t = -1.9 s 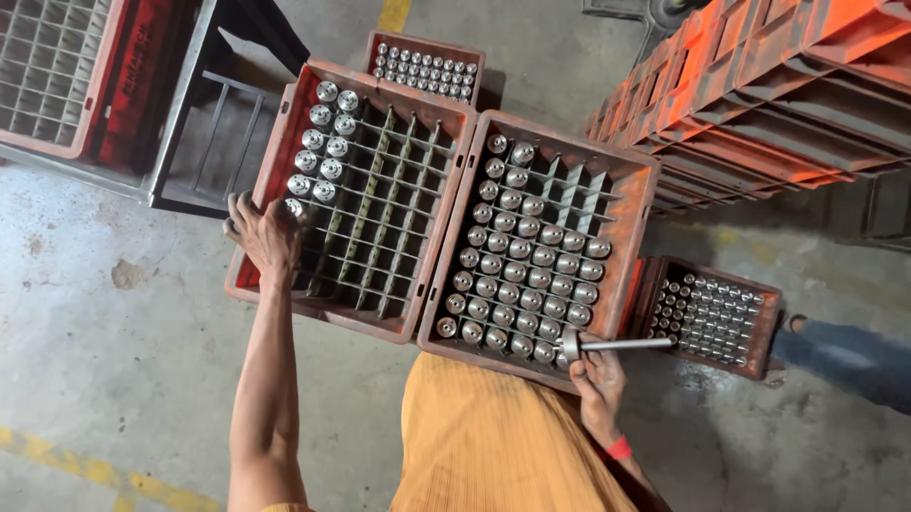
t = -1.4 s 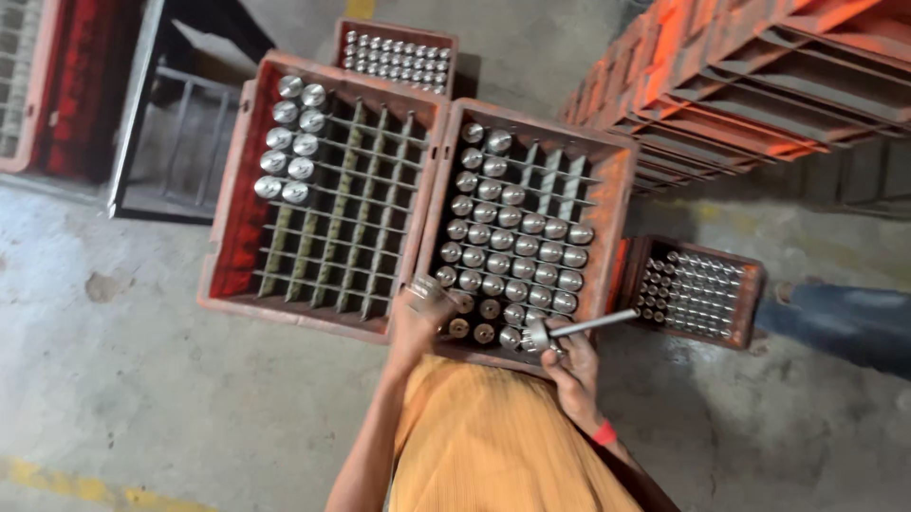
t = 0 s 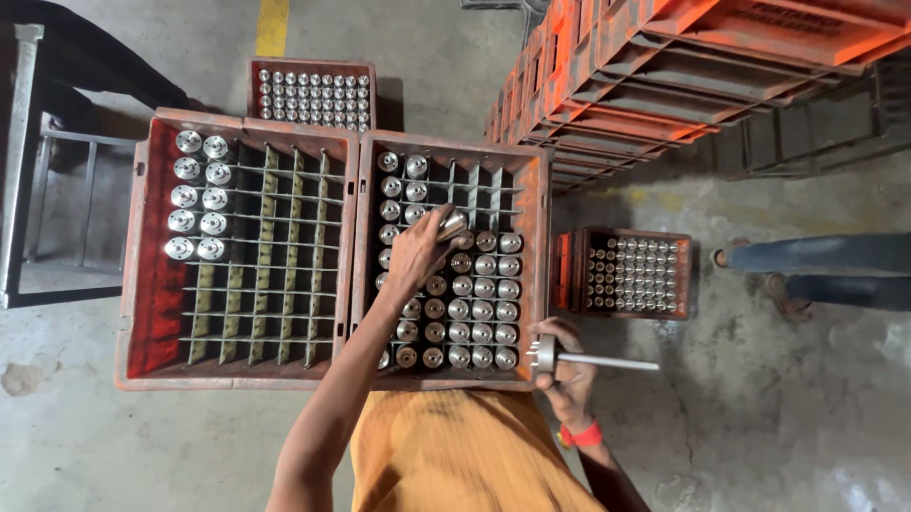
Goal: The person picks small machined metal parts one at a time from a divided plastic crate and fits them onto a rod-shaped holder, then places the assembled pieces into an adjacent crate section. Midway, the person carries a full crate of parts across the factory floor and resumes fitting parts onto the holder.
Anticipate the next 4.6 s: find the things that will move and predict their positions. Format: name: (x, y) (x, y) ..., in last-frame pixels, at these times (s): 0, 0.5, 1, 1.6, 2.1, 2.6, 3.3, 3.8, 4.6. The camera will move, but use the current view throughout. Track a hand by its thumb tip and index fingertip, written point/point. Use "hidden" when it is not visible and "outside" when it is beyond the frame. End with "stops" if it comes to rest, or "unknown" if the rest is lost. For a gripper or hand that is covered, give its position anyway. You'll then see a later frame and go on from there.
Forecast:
metal rod tool with pinned round head: (587, 360) (557, 334) (552, 346) (533, 341) (520, 360) (557, 350) (564, 343) (574, 341) (524, 313)
machined steel cylinder: (451, 226) (471, 212) stops
machined steel cylinder: (211, 249) (211, 249) (222, 238) (432, 343) (469, 369) (493, 371) (496, 218) stops
machined steel cylinder: (179, 247) (179, 247) (179, 247) (179, 247) (179, 247) (179, 247) (179, 247) (189, 234) (449, 331)
left hand: (456, 240)/(448, 207) (400, 253)/(397, 239) (241, 241)/(208, 224) (452, 352)/(444, 342) (476, 399)/(478, 374) (491, 391)/(492, 365) (466, 246)/(483, 223) (207, 242)/(168, 221) (464, 342)/(452, 332)
right hand: (540, 380)/(542, 326) (529, 353)/(518, 320) (516, 379)/(516, 329) (495, 379)/(493, 328) (477, 408)/(482, 346) (552, 332)/(528, 338) (559, 315)/(545, 318) (565, 316)/(553, 321) (510, 289)/(499, 298)

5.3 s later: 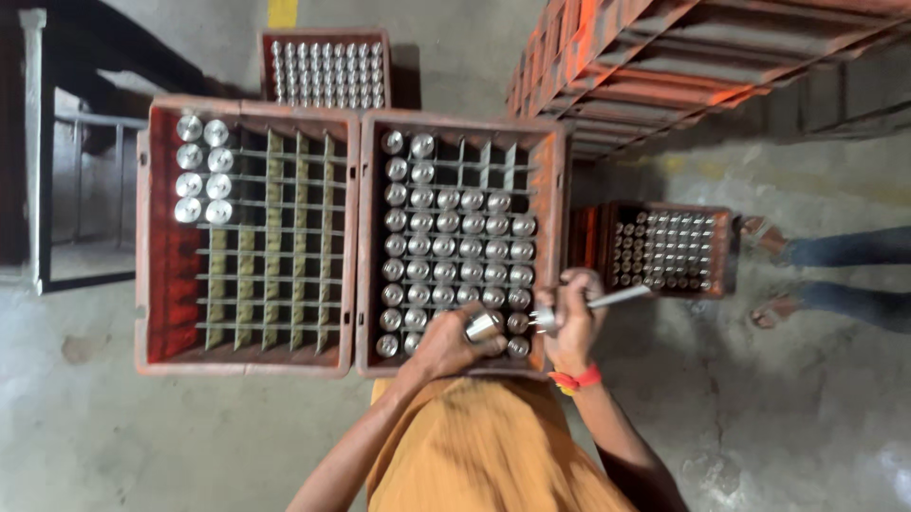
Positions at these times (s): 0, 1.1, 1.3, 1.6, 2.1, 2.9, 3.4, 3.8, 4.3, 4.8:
metal rod tool with pinned round head: (588, 304) (589, 311) (594, 331) (527, 321) (538, 344) (574, 315) (581, 317) (540, 314) (549, 324) (636, 308)
machined steel cylinder: (481, 327) (530, 198) stops
machined steel cylinder: (218, 212) (219, 205) (210, 246) (386, 319) (489, 373) (454, 169) stops
machined steel cylinder: (188, 210) (188, 210) (188, 210) (188, 210) (188, 210) (188, 210) (191, 207) (334, 262) (496, 351) (473, 189)
left hand: (504, 344)/(495, 314) (246, 202)/(209, 182) (234, 247)/(192, 232) (424, 315)/(410, 310) (502, 396)/(491, 369) (420, 207)/(429, 186) (210, 205)/(184, 204) (376, 262)/(367, 272) (501, 370)/(500, 345) (470, 207)/(461, 166)
right hand: (582, 276)/(565, 280) (577, 285)/(563, 290) (579, 302)/(565, 307) (509, 294)/(498, 303) (515, 323)/(503, 334) (567, 292)/(554, 297) (572, 292)/(559, 301) (527, 288)/(519, 301) (531, 300)/(516, 312) (639, 281)/(624, 282)

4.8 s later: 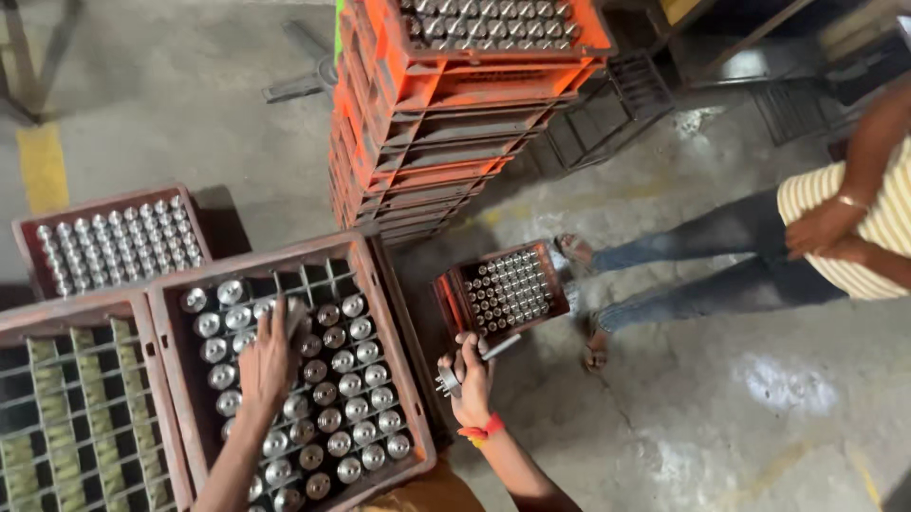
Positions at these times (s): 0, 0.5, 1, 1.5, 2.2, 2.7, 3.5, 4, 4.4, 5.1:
metal rod tool with pinned round head: (478, 360) (459, 383) (460, 389) (406, 391) (430, 388) (481, 355) (457, 379) (404, 402) (395, 400) (466, 344)
machined steel cylinder: (296, 313) (292, 294) stops
machined steel cylinder: outside outside outside (275, 438) (394, 437) (254, 290) (258, 276) stops
machined steel cylinder: outside outside outside outside outside outside outside (122, 462) (352, 452) (333, 359)
left hand: (301, 330)/(277, 295) (253, 357)/(242, 336) outside (305, 434)/(297, 425) (408, 465)/(398, 437) (267, 312)/(242, 276) outside (176, 438)/(173, 437) (366, 463)/(354, 442) (343, 366)/(326, 339)
right hand: (471, 335)/(461, 341) (443, 366)/(436, 371) (446, 371)/(436, 380) (381, 371)/(376, 383) (405, 375)/(397, 388) (474, 331)/(463, 334) (441, 361)/(432, 370) (386, 385)/(381, 401) (377, 377)/(364, 393) (455, 318)/(442, 325)

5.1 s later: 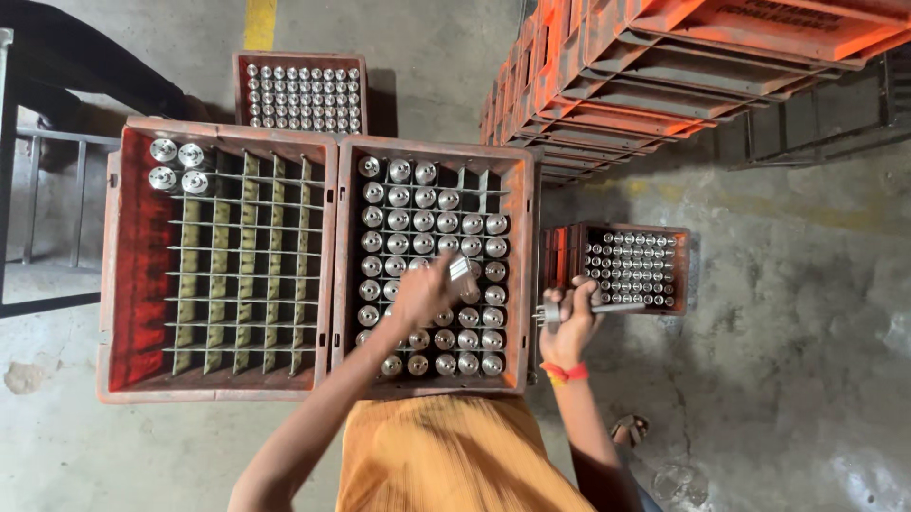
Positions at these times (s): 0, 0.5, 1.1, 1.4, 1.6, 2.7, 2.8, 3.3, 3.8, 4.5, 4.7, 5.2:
metal rod tool with pinned round head: (591, 310) (551, 326) (554, 348) (546, 357) (512, 329) (571, 335) (562, 336) (574, 347) (549, 356) (511, 335) (512, 328) (573, 311)
machined steel cylinder: (461, 273) (451, 175) stops
machined steel cylinder: (194, 182) (194, 182) (194, 181) (203, 244) (395, 319) (473, 207) stops
machined steel cylinder: (162, 178) (162, 178) (162, 178) (162, 178) (162, 178) (162, 178) (162, 178) (164, 180) (147, 255) (457, 366) (468, 365) (481, 183)
left hand: (465, 282)/(457, 252) (402, 222)/(405, 197) (220, 182)/(181, 165) (246, 245)/(224, 226) (421, 323)/(415, 313) (452, 230)/(479, 197) (453, 239)/(470, 208) (195, 196)/(138, 164) (191, 248)/(154, 240) (461, 386)/(464, 358) (476, 387)/(474, 360) (463, 202)/(478, 161)
right hand: (590, 281)/(574, 282) (542, 301)/(531, 308) (547, 327)/(533, 331) (531, 330)/(521, 336) (496, 305)/(486, 312) (567, 310)/(553, 313) (556, 313)/(543, 316) (565, 321)/(551, 327) (539, 332)/(526, 337) (494, 309)/(483, 322) (495, 309)/(485, 322) (570, 286)/(555, 291)

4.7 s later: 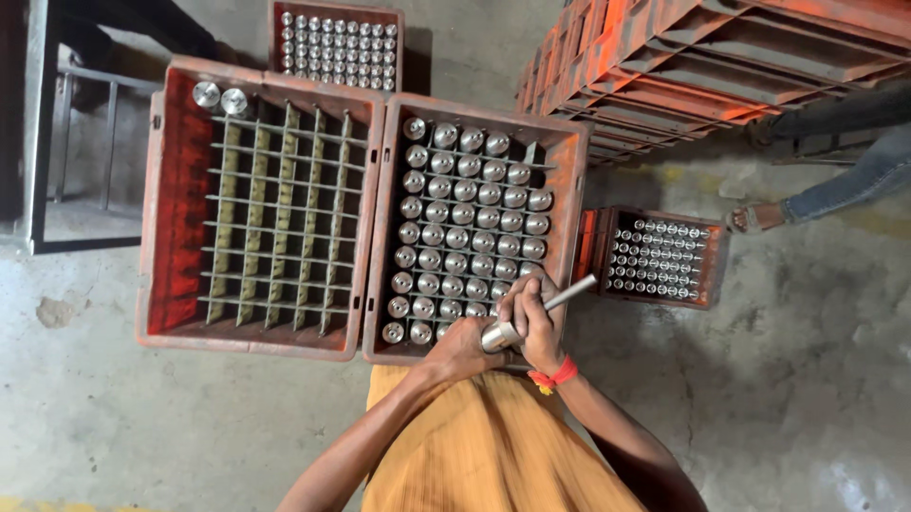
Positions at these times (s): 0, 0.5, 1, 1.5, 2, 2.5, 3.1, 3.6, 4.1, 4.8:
metal rod tool with pinned round head: (548, 304) (610, 292) (593, 314) (593, 319) (550, 297) (541, 312) (594, 301) (597, 312) (584, 327) (539, 302)
machined steel cylinder: (498, 337) (527, 151) stops
machined steel cylinder: (233, 101) (233, 101) (233, 101) (228, 93) (445, 293) (493, 341) (546, 180) stops
machined steel cylinder: (206, 94) (206, 94) (206, 94) (206, 94) (206, 94) (206, 94) (206, 94) (206, 94) (198, 95) (473, 334)
left hand: (504, 360)/(503, 333) (504, 171)/(525, 128) (309, 136)/(285, 113) (239, 104)/(218, 73) (469, 298)/(462, 285) (500, 364)/(491, 347) (517, 199)/(550, 154) (280, 147)/(260, 102) (214, 97)/(180, 78) (480, 343)/(473, 328)
right hand: (532, 283)/(520, 296) (609, 267)/(592, 271) (584, 288)/(570, 293) (585, 298)/(571, 303) (539, 269)/(526, 277) (524, 290)/(511, 302) (591, 276)/(577, 277) (590, 285)/(576, 290) (578, 303)/(564, 307) (527, 275)/(511, 285)

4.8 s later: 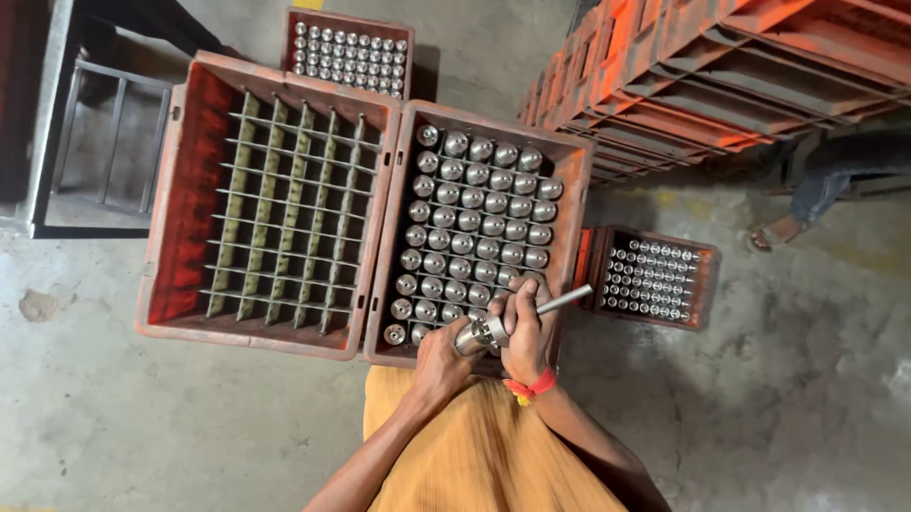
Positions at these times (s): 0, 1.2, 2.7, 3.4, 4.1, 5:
metal rod tool with pinned round head: (541, 309) (597, 362) (456, 355) (619, 344) (603, 378) (675, 383)
red divided plastic crate: (477, 242) (477, 242) (461, 231) (513, 315) (507, 333) (611, 376)
machined steel cylinder: (474, 338) (559, 165) (559, 165) hidden hidden hidden
left hand: (480, 348)/(473, 334) (459, 261)/(459, 247) (390, 342)/(404, 328) (455, 340)/(410, 298) (428, 282)/(414, 290) (524, 406)/(511, 396)
right hand: (530, 282)/(514, 292) (622, 336)/(606, 330) (430, 327)/(424, 334) (596, 338)/(614, 335) (583, 383)/(603, 388) (664, 380)/(664, 378)

